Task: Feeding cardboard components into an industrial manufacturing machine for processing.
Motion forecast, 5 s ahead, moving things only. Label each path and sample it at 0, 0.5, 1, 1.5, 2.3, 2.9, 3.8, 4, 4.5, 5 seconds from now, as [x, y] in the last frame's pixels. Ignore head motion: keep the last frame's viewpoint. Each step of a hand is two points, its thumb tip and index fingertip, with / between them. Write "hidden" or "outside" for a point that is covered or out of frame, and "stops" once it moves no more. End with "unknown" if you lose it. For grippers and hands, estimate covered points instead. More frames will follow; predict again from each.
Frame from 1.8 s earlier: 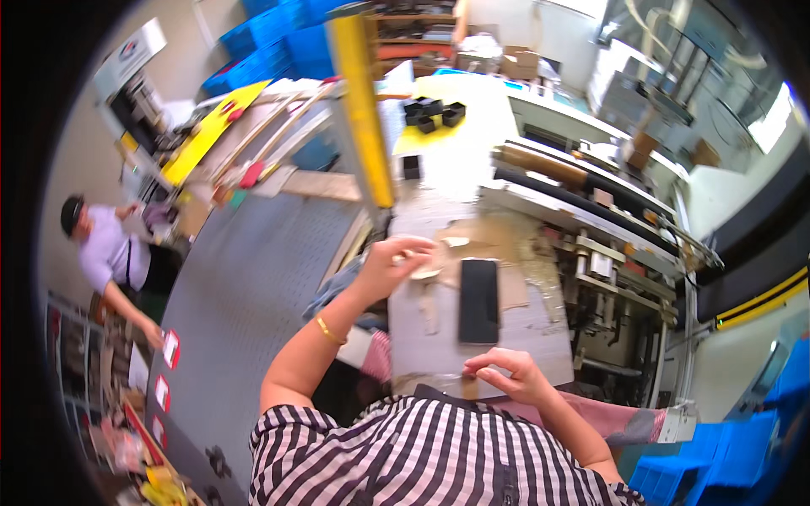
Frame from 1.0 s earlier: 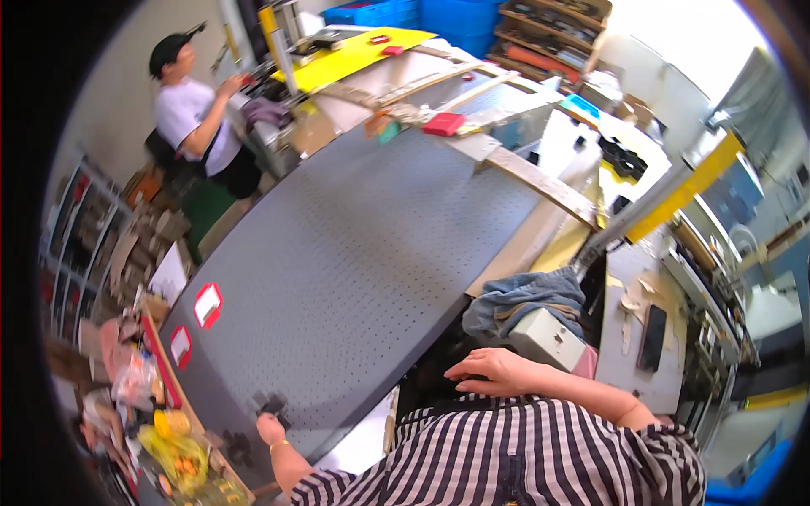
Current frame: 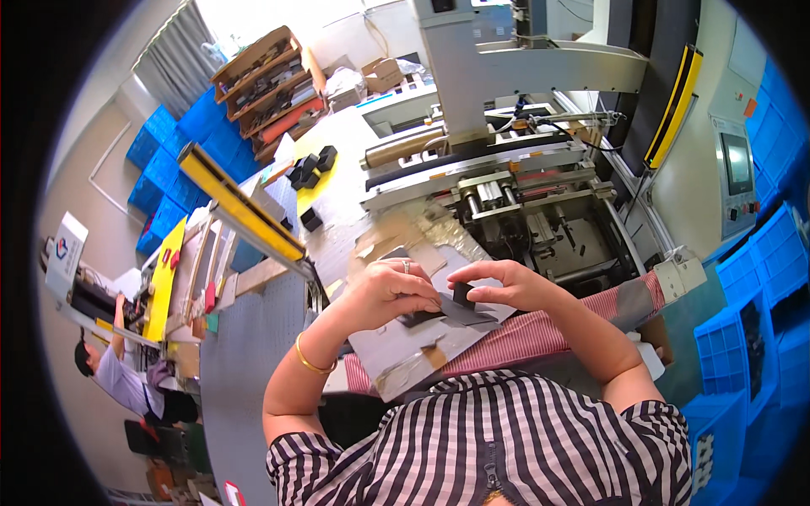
black cross-shaped cardboard blank: [445, 304] [476, 159] [468, 107] hidden hidden hidden hidden hidden hidden hidden
black cross-shaped cardboard blank: outside outside outside outside [323, 499] [389, 336] [472, 148] [462, 103] [452, 101] hidden
left hand: [432, 309]/[435, 300] [456, 187]/[455, 159] [459, 103]/[436, 64] [300, 332]/[298, 326] outside [362, 329]/[360, 323] [454, 163]/[449, 140] [448, 102]/[435, 82] [409, 228]/[409, 202] [300, 500]/[300, 501]
right hand: [469, 299]/[452, 282] [485, 168]/[480, 135] [472, 81]/[475, 64] [402, 373]/[394, 370] [307, 461]/[304, 454] [405, 321]/[394, 296] [480, 151]/[474, 123] [466, 96]/[466, 78] [442, 291]/[434, 285] [336, 431]/[329, 427]

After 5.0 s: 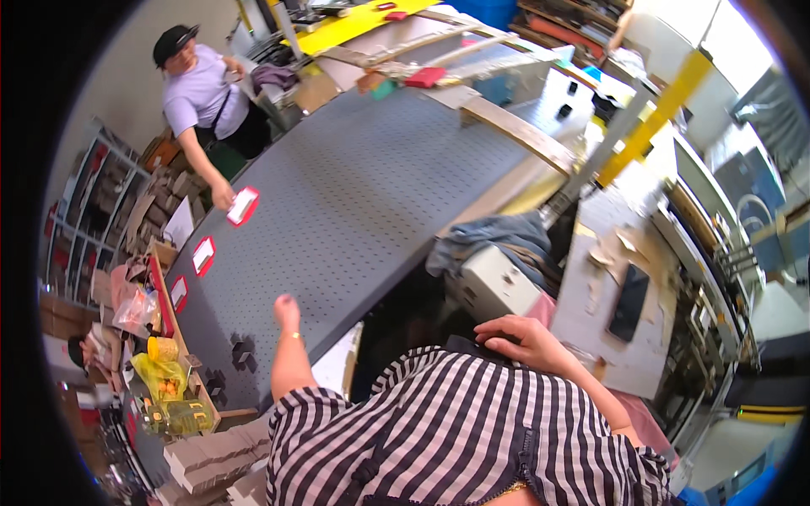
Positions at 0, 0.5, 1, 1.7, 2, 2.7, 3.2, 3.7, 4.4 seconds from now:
black cross-shaped cardboard blank: [243, 353] [255, 332] [610, 332] [744, 366] [741, 282] hidden hidden hidden hidden
black cross-shaped cardboard blank: [215, 386] [215, 386] [215, 386] [215, 386] [215, 386] [215, 386] [248, 337] [263, 294] [693, 388]
left hand: [291, 297]/[289, 296] [265, 346]/[265, 346] [514, 270]/[511, 264] [682, 337]/[696, 328] [735, 267]/[745, 249] [637, 255]/[643, 249] [268, 338]/[258, 334] [287, 304]/[291, 303] [648, 359]/[655, 351]
right hand: [490, 344]/[480, 329] [412, 325]/[405, 309] [579, 307]/[589, 279] [697, 350]/[716, 330] [743, 281]/[747, 268] [612, 366]/[608, 355] [454, 320]/[445, 303] [417, 322]/[408, 306] [652, 369]/[655, 348]

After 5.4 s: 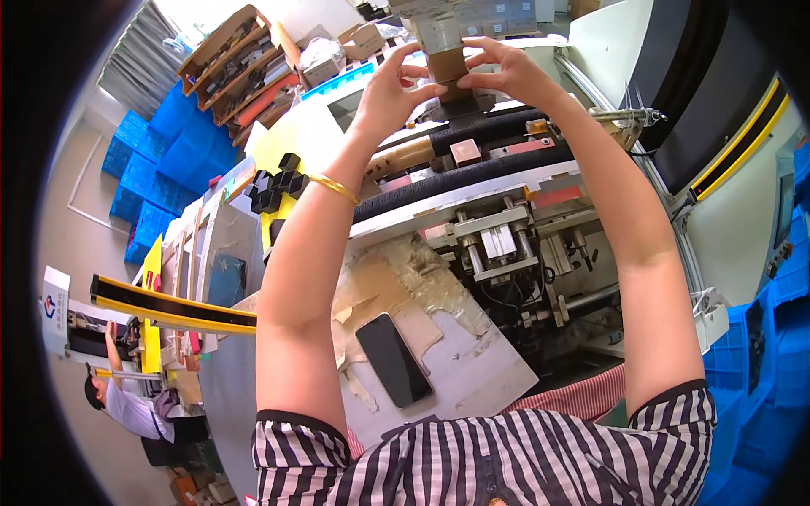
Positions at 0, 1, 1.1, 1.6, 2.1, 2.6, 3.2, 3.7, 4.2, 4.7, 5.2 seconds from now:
black cross-shaped cardboard blank: hidden outside outside [281, 493] [390, 470] [467, 321] [463, 105] hidden hidden hidden hidden
black cross-shaped cardboard blank: hidden outside outside outside outside outside outside outside outside outside [329, 505]
left hand: [445, 88]/[422, 47] outside outside [284, 481]/[288, 479] [392, 458]/[387, 448] [451, 326]/[448, 298] [450, 86]/[413, 35] [278, 390]/[278, 383] outside [285, 495]/[292, 493] [359, 459]/[350, 448]
right hand: [462, 74]/[457, 43] [320, 491]/[313, 485] [318, 498]/[310, 492] [322, 492]/[309, 485] [424, 434]/[409, 412] [486, 310]/[481, 258] [472, 61]/[475, 32] [400, 443]/[387, 437] [311, 485]/[309, 482] [305, 484]/[301, 483] [386, 430]/[362, 421]

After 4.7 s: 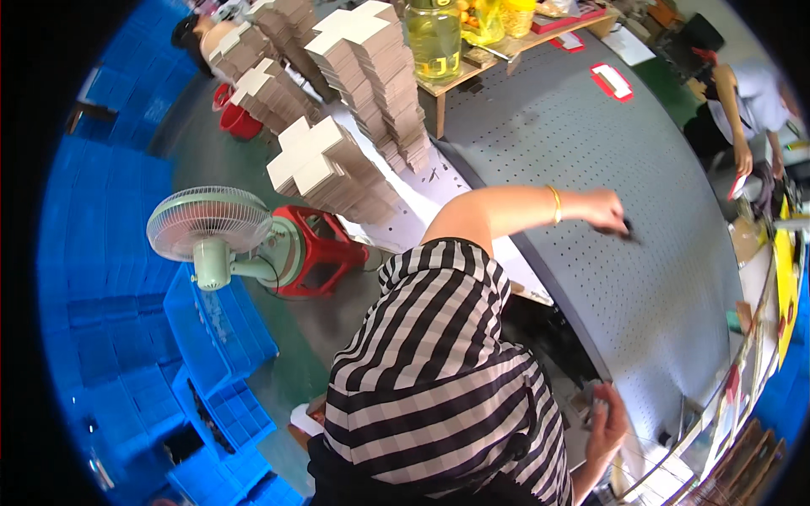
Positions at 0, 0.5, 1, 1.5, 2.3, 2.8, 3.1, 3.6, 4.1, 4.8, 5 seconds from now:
black cross-shaped cardboard blank: [620, 229] outside outside outside hidden hidden hidden hidden hidden hidden hidden
black cross-shaped cardboard blank: [471, 85] [471, 85] hidden hidden hidden [463, 90] [463, 98] [581, 500] outside outside outside
left hand: [625, 234]/[613, 230] outside outside outside [653, 373]/[654, 370] [468, 96]/[467, 89] [461, 94]/[459, 89] [594, 488]/[600, 492] outside outside outside
right hand: [598, 406]/[605, 386] outside outside outside outside [572, 396]/[575, 379] [569, 387]/[575, 370] outside outside outside outside

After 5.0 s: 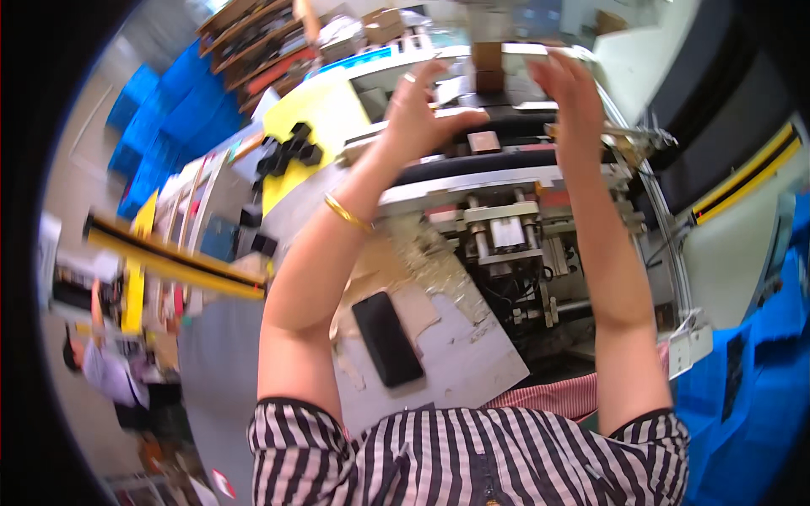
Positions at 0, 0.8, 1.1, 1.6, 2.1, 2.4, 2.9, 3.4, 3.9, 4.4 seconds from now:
black cross-shaped cardboard blank: hidden outside outside [258, 443] [399, 399] [464, 326] [494, 99] hidden hidden hidden
left hand: [475, 114]/[444, 62] outside outside [254, 439]/[253, 436] [398, 419]/[395, 411] [445, 347]/[446, 322] [479, 80]/[464, 42] [378, 270]/[377, 242] [286, 497]/[284, 499] outside
right hand: [554, 65]/[553, 47] [306, 459]/[297, 455] [287, 475]/[281, 469] [289, 444]/[273, 438] [437, 403]/[426, 374] [483, 332]/[485, 287] [504, 79]/[508, 46] [436, 340]/[428, 300] [420, 310]/[441, 264] [449, 290]/[477, 247]

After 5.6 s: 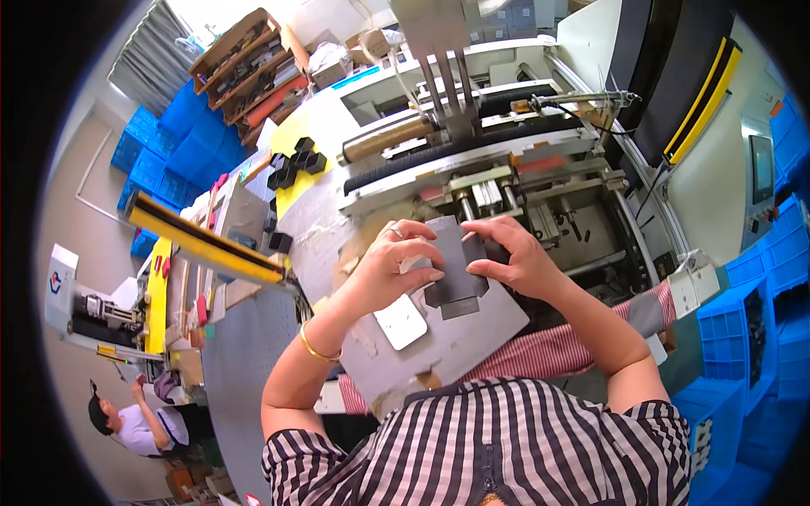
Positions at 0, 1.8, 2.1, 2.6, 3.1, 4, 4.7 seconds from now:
black cross-shaped cardboard blank: hidden outside outside outside outside [432, 296] [454, 88]
left hand: [436, 275]/[439, 261] outside outside outside outside [417, 296]/[415, 276] [450, 79]/[418, 38]
right hand: [472, 270]/[465, 225] [299, 463]/[295, 458] [313, 469]/[306, 461] [345, 454]/[335, 447] [322, 466]/[313, 457] [450, 291]/[439, 255] [477, 44]/[474, 32]

